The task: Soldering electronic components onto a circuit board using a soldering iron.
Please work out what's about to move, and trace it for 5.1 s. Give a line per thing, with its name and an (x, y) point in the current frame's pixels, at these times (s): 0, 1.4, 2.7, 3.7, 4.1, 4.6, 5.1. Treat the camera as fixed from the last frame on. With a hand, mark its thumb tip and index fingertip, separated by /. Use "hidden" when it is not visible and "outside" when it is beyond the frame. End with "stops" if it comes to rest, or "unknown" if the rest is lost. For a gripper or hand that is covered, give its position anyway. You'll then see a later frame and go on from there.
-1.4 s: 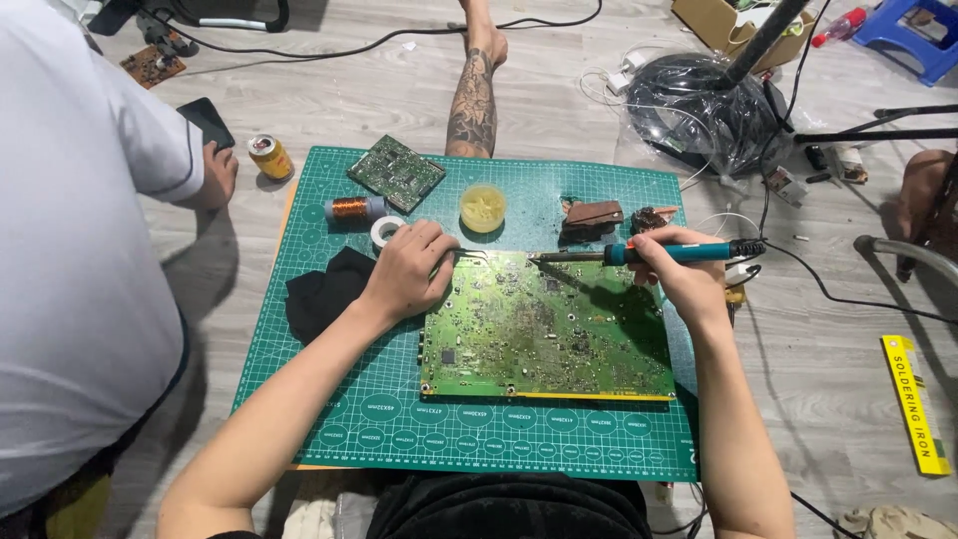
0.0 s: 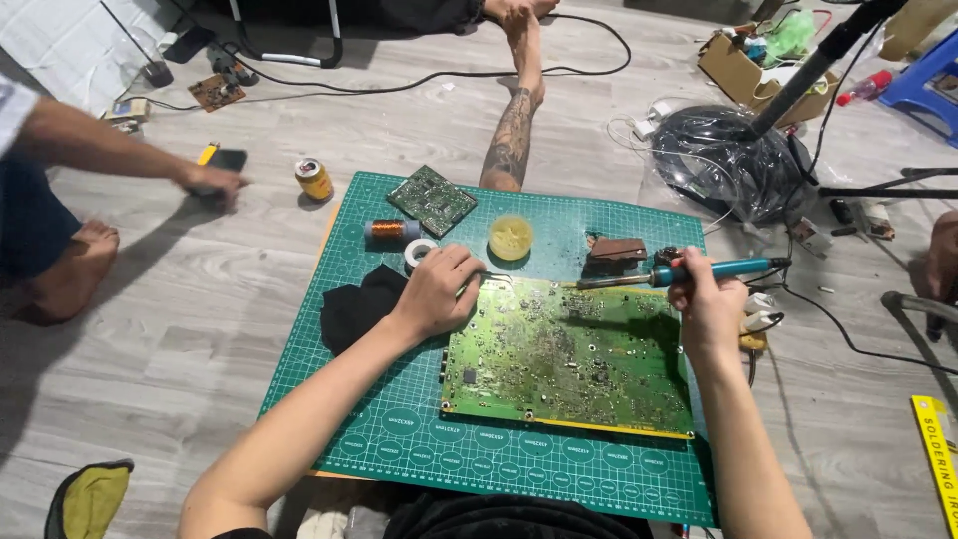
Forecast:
right hand: (692, 249)/(684, 265) (698, 257)/(688, 274) (695, 259)/(687, 275) (714, 260)/(683, 273) (713, 258)/(682, 271) (707, 259)/(683, 272) (702, 258)/(681, 272)

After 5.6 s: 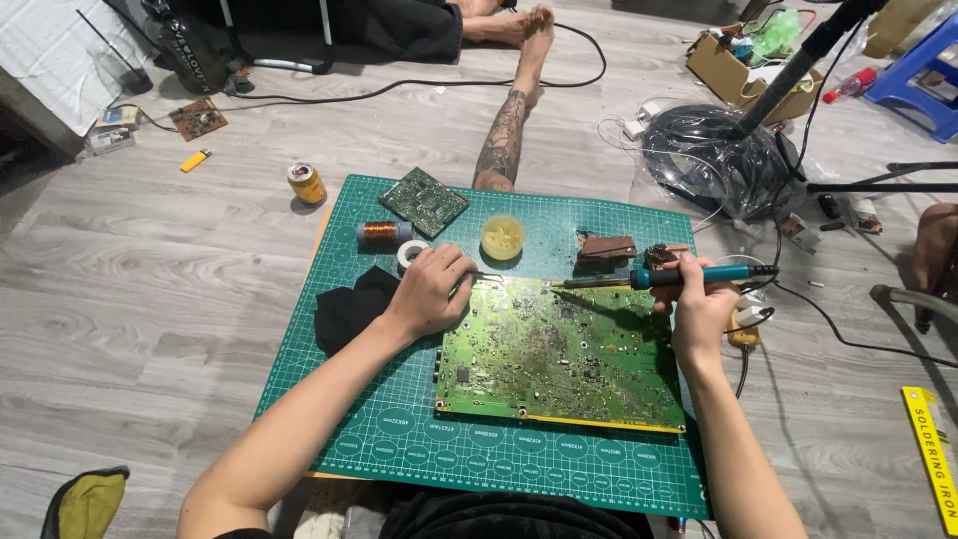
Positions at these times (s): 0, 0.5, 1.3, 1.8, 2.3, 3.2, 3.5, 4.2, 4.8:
right hand: (688, 255)/(669, 269) (688, 255)/(669, 268) (678, 257)/(666, 270) stops

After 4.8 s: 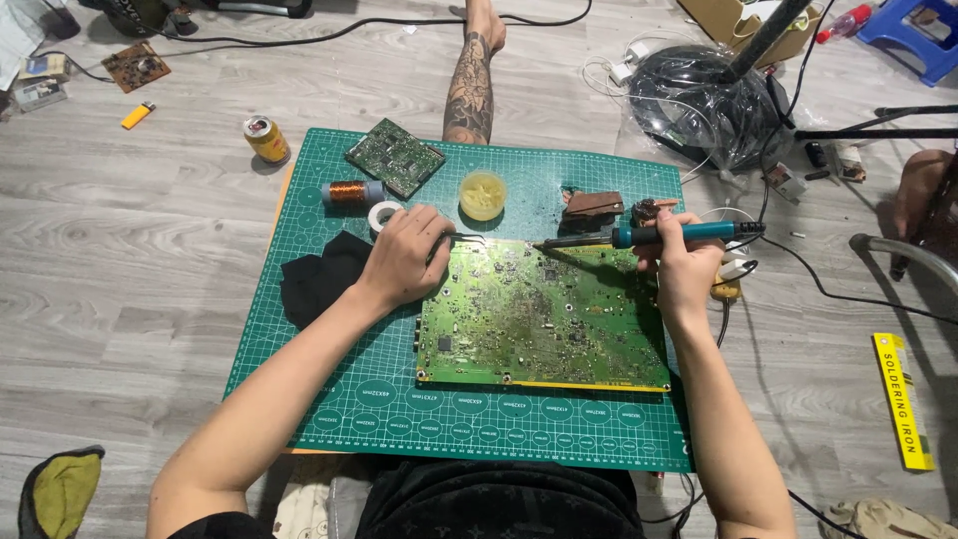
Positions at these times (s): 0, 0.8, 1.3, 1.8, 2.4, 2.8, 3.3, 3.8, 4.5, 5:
right hand: (665, 213)/(652, 226) (663, 212)/(653, 227) (669, 214)/(655, 225) (665, 216)/(653, 228) (669, 212)/(656, 226) (668, 214)/(655, 227) (673, 214)/(658, 227) (657, 215)/(642, 229) (642, 222)/(629, 233) (642, 224)/(627, 233)

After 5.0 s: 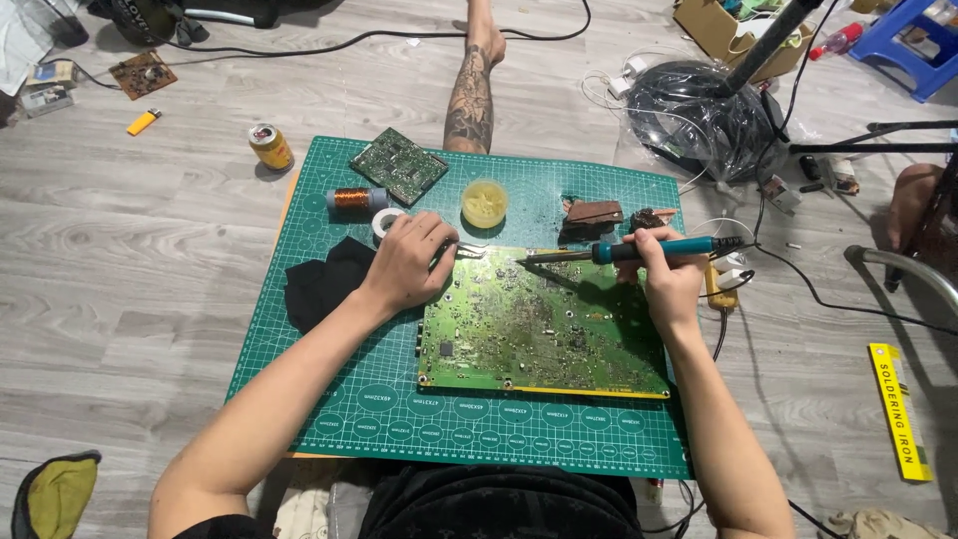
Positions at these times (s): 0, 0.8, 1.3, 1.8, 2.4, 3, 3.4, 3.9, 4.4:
metal tweezers: (458, 244) (458, 245) (458, 244) (456, 243) (454, 242) (442, 231) stops
left hand: (454, 245)/(456, 240) (454, 245)/(456, 241) (454, 244)/(455, 239) (453, 244)/(455, 240) (451, 241)/(454, 239) (440, 231)/(444, 226) stops

